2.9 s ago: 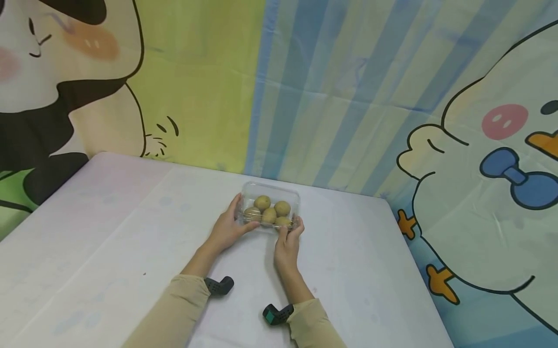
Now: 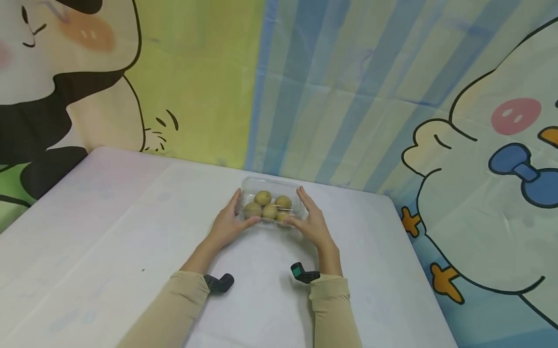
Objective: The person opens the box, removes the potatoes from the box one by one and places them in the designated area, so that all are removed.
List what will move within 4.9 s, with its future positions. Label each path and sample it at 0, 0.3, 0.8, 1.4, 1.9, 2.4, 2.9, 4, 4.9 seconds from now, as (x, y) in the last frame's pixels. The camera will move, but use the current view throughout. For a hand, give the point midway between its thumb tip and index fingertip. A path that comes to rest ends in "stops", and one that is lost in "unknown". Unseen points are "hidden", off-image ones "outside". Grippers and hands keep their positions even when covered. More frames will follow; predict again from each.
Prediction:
clear plastic clamshell box: (270, 202) (270, 201) (271, 199) (272, 193) (273, 184) stops
right hand: (288, 204) (288, 199) (296, 187) (306, 185) (287, 190) (270, 189) (264, 192) (260, 199) (258, 201)

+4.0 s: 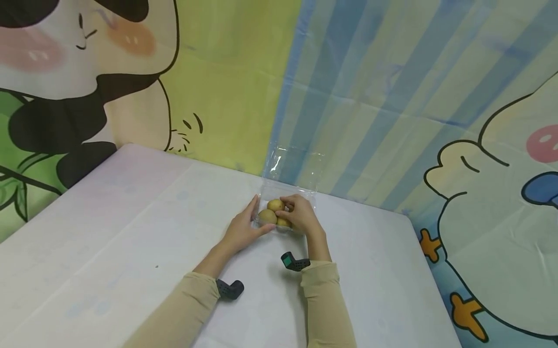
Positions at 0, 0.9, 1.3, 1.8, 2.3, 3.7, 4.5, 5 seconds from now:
small yellow potato: (276, 206) (276, 207) (277, 207) (277, 207) (278, 206) (283, 203) (294, 194) (297, 202)
right hand: (276, 205) (273, 207) (273, 207) (273, 207) (274, 207) (276, 203) (288, 194) (292, 201)

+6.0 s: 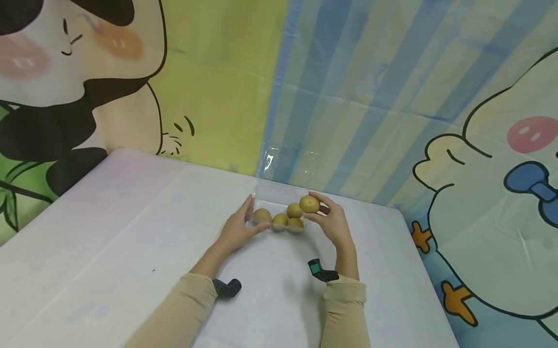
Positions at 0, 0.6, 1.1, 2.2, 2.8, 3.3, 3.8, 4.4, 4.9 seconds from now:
small yellow potato: (310, 204) (319, 207) (326, 207) (325, 209) (325, 209) (328, 204) (325, 207) (324, 210) (322, 211)
right hand: (304, 204) (316, 207) (322, 207) (323, 209) (324, 209) (327, 205) (325, 208) (323, 210) (320, 211)

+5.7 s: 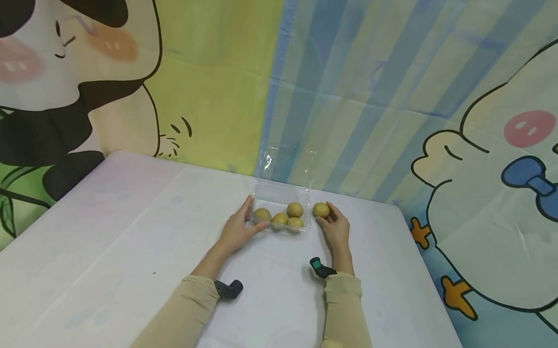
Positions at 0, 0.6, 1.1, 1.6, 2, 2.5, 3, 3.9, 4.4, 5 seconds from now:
right hand: (321, 210) (321, 208) (328, 203) (306, 193) (281, 199) (263, 207) stops

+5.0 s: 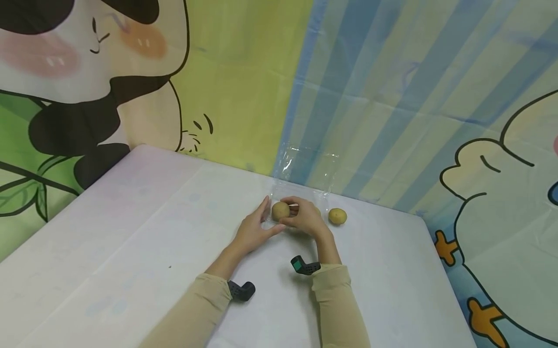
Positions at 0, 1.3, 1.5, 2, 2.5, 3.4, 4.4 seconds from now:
round brownish potato: (281, 211) (293, 196) (300, 194) (313, 192) (341, 204) (360, 215) (359, 218)
right hand: (278, 212) (290, 198) (297, 195) (309, 191) (339, 205) (358, 215) (359, 218)

